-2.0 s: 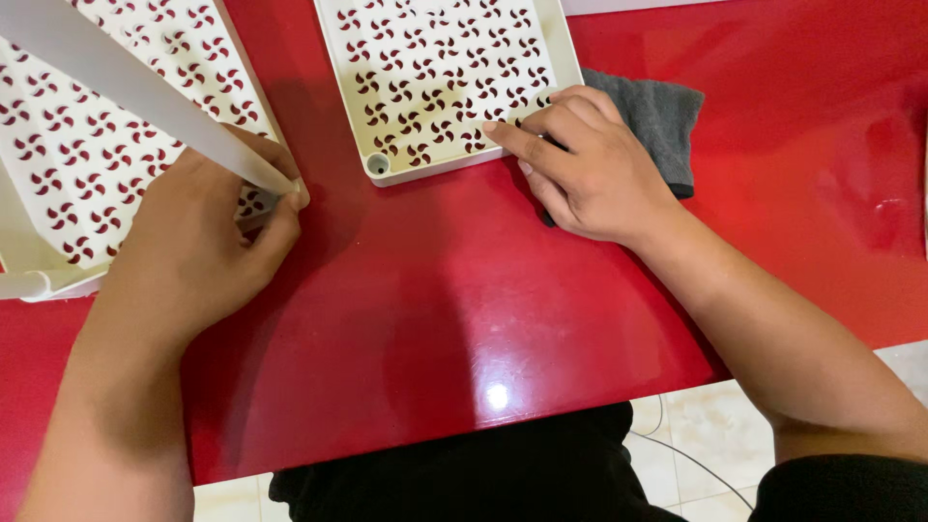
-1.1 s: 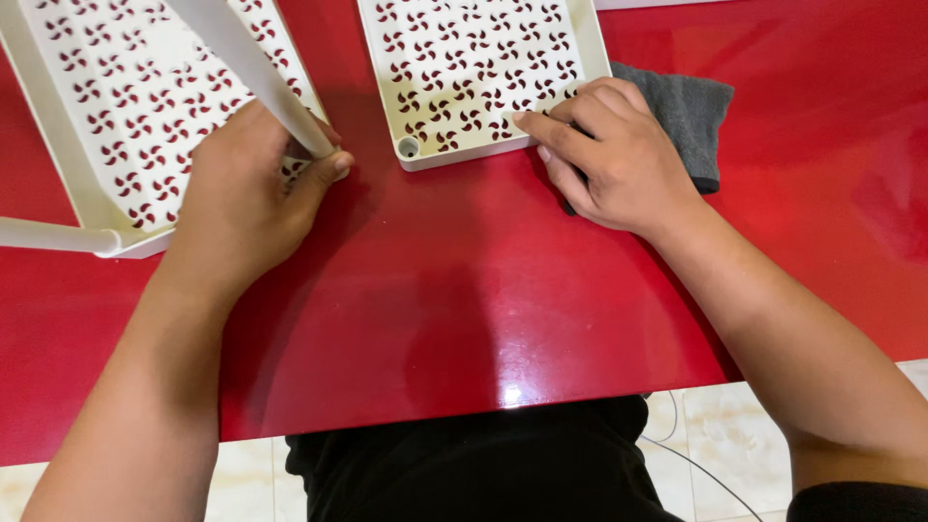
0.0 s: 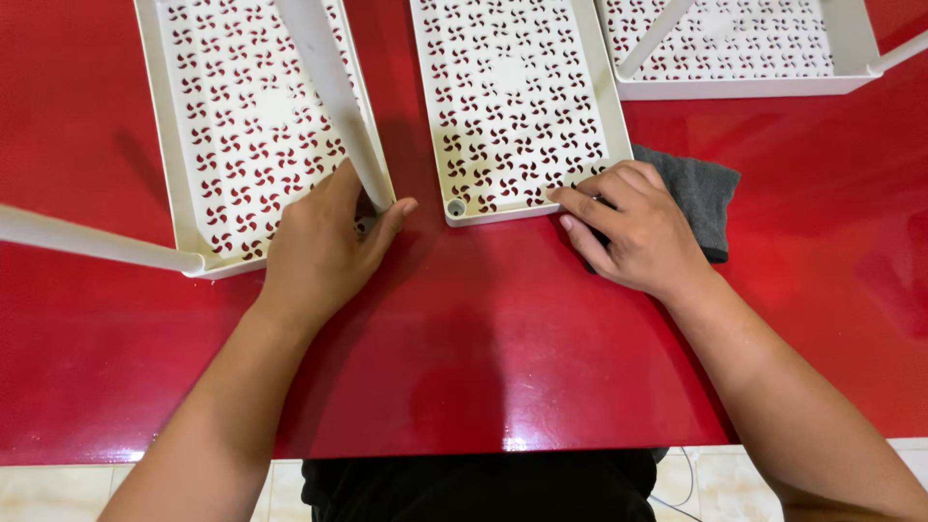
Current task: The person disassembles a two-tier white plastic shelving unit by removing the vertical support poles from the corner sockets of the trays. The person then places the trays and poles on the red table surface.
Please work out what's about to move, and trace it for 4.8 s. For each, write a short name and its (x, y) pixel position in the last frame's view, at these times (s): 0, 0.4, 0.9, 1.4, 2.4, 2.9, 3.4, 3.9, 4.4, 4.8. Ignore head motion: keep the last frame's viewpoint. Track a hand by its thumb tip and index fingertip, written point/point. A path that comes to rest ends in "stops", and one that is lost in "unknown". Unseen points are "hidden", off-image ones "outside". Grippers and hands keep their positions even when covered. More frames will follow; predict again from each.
white perforated plastic tray: (509, 80) (509, 80) (499, 76) (491, 112) (493, 117) (493, 117) (493, 117) (493, 117) (480, 128) (464, 114)
white plastic pole: (322, 65) (292, 44) hidden (407, 87) (411, 180) hidden (493, 87) (394, 229) stops
white plastic pole: (84, 242) (84, 242) (84, 242) (84, 242) (84, 242) (84, 242) (84, 242) (84, 242) (35, 176) (28, 170)
left hand: (409, 204)/(370, 182) (399, 196)/(361, 190) (433, 187)/(402, 195) (457, 188)/(431, 191) (461, 206)/(448, 181) (501, 259)/(502, 213) (493, 274)/(495, 239) (425, 259)/(415, 226) (176, 235)/(130, 199) (163, 229)/(136, 216)
right hand: (566, 219)/(554, 197) (568, 222)/(556, 196) (606, 192)/(606, 169) (578, 230)/(587, 225) (546, 228)/(543, 199) (517, 182)/(488, 171) (527, 197)/(537, 164) (490, 221)/(496, 189) (425, 282)/(411, 237) (408, 270)/(400, 231)

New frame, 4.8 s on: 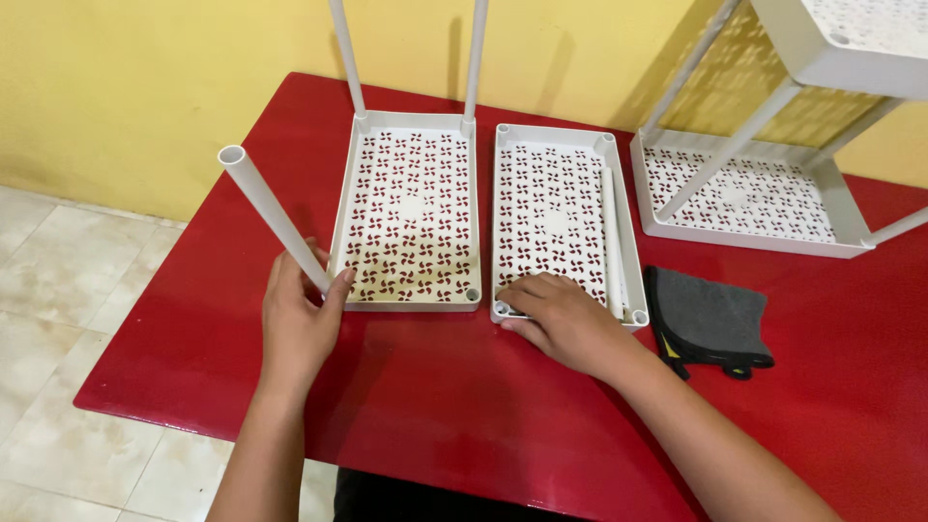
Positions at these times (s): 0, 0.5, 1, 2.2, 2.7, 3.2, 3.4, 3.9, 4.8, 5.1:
white perforated plastic tray: (412, 209) (396, 212) (415, 172) (586, 201) (580, 209) (567, 223) (564, 226) (570, 216) (559, 229) (559, 229)
white perforated plastic tray: (558, 222) (540, 222) (528, 224) (457, 214) (409, 199) (415, 192) stops
white plastic pole: (280, 222) (214, 194) (148, 186) (586, 188) (586, 188) (510, 244) (494, 249) (497, 255) (501, 266) (508, 259)
white plastic pole: (347, 51) (347, 51) (336, 11) (563, 24) stops
white plastic pole: (476, 55) (476, 55) (486, 10) (673, 55) stops
left hand: (346, 270)/(330, 260) (299, 254)/(301, 256) (308, 240)/(313, 236) (375, 263)/(387, 240) (330, 253)/(337, 231) (520, 293)/(519, 261) (523, 293)/(525, 277) (501, 301)/(507, 284) (509, 324)/(502, 297) (505, 325)/(497, 310)
right hand: (504, 326)/(500, 298) (483, 325)/(481, 299) (489, 288)/(477, 248) (660, 253)/(640, 236) (654, 260)/(637, 241) (630, 292)/(633, 269) (622, 287)/(636, 254) (554, 323)/(551, 306) (558, 337)/(555, 325) (559, 337)/(556, 326)

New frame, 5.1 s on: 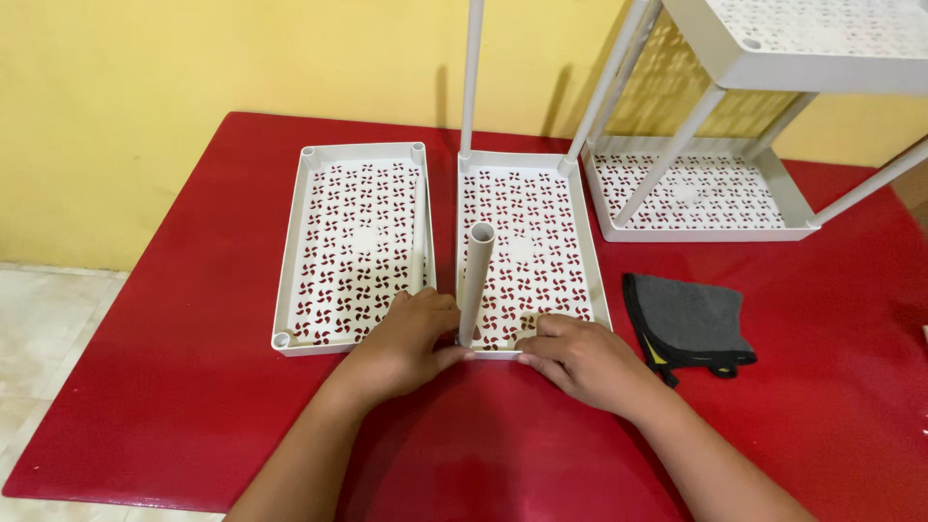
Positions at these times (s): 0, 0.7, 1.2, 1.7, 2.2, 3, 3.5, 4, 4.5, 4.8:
white perforated plastic tray: (522, 249) (522, 249) (522, 249) (522, 249) (522, 249) (522, 249) (515, 257) (516, 275) (520, 292) (526, 290)
white plastic pole: (474, 286) (481, 281) (502, 270) (437, 195) (392, 223) (421, 234) (419, 234) (415, 170) stops
white plastic pole: (471, 73) (471, 73) (471, 73) (471, 73) (471, 73) (471, 73) (471, 73) (471, 73) (471, 73) (469, 105)
left hand: (471, 358)/(462, 344) (480, 357)/(466, 340) (488, 351)/(464, 336) (476, 307)/(449, 300) (395, 271)/(375, 294) (425, 289)/(411, 294) (425, 297)/(416, 268) (430, 295)/(421, 272) (449, 237)/(428, 192) (464, 194)/(454, 183)
right hand: (526, 364)/(523, 353) (528, 366)/(524, 354) (526, 362)/(532, 353) (517, 373)/(529, 365) (518, 370)/(528, 362) (517, 372)/(523, 361) (517, 375)/(520, 362) (521, 392)/(514, 375) (547, 304)/(543, 288) (544, 307)/(542, 270)

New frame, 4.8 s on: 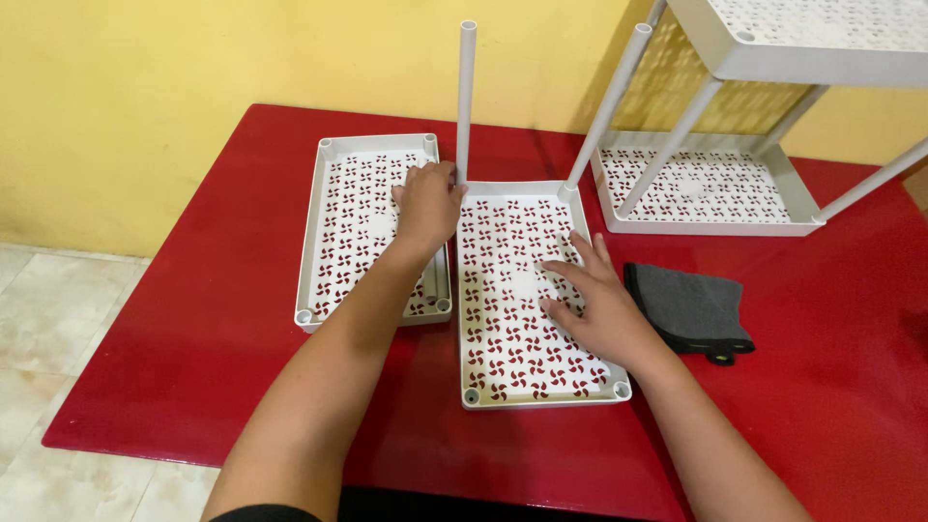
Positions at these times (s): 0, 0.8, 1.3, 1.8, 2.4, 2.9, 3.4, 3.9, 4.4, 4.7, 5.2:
white plastic pole: (465, 103) (472, 111) (470, 106) (469, 109) (467, 108) (465, 104) (462, 104) (369, 82) (374, 195) (393, 231) (398, 241)
left hand: (466, 191)/(456, 181) (476, 195)/(464, 192) (477, 190)/(459, 190) (475, 193)/(467, 184) (476, 192)/(455, 189) (482, 188)/(453, 185) (474, 191)/(461, 190) (433, 165)/(417, 169) (373, 266)/(353, 257) (384, 293)/(368, 250) (394, 279)/(379, 254)
right hand: (544, 304)/(543, 267) (538, 243)/(532, 208) (529, 243)/(524, 194) (529, 244)/(524, 199) (528, 244)/(525, 205) (529, 245)/(527, 210) (530, 246)/(528, 213) (530, 247)/(528, 213) (533, 246)/(531, 211) (543, 235)/(543, 207) (564, 225)/(573, 205)

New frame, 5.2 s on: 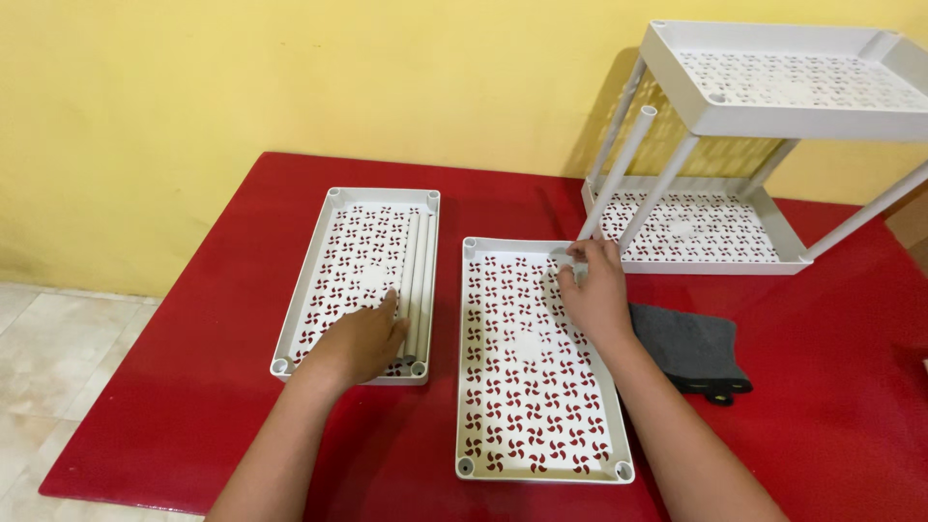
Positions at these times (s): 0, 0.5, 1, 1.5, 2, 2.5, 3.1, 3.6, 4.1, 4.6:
white plastic pole: (615, 175) (596, 179) (597, 183) (597, 176) (595, 173) (599, 171) stops
left hand: (401, 319)/(388, 293) (483, 296)/(474, 260) (546, 325)/(521, 280) stops
right hand: (567, 269)/(576, 250) (564, 256)/(586, 228) (554, 250)/(573, 242) (555, 245)/(573, 241) (554, 237)/(566, 230) (564, 189)/(562, 216) (551, 203)/(575, 220) (568, 198)/(572, 199) (571, 198)/(565, 217) (569, 192)/(565, 226)

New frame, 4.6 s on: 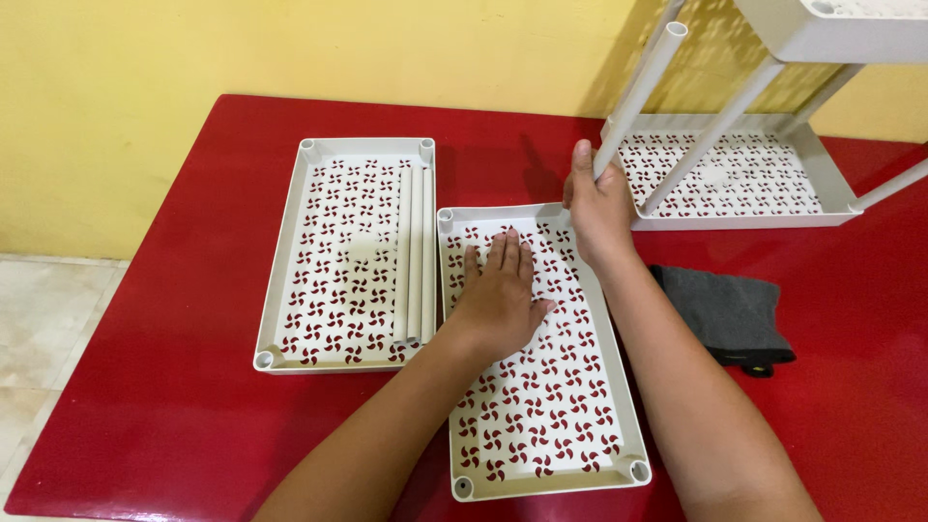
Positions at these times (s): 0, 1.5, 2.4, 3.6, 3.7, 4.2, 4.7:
white plastic pole: (629, 110) (631, 115) (638, 115) (470, 101) (437, 91) (377, 235) (382, 249)
left hand: (551, 298)/(521, 244) (548, 298)/(521, 246) (549, 297)/(522, 243) (478, 197)/(469, 197) (437, 188)/(423, 189) (386, 261)/(365, 229) (379, 262)/(357, 251)
right hand: (584, 143)/(576, 184) (561, 205)/(589, 207) (573, 214)/(583, 212) (502, 281)/(511, 275) (510, 290)/(519, 279) (574, 317)/(570, 290) (579, 309)/(575, 287)

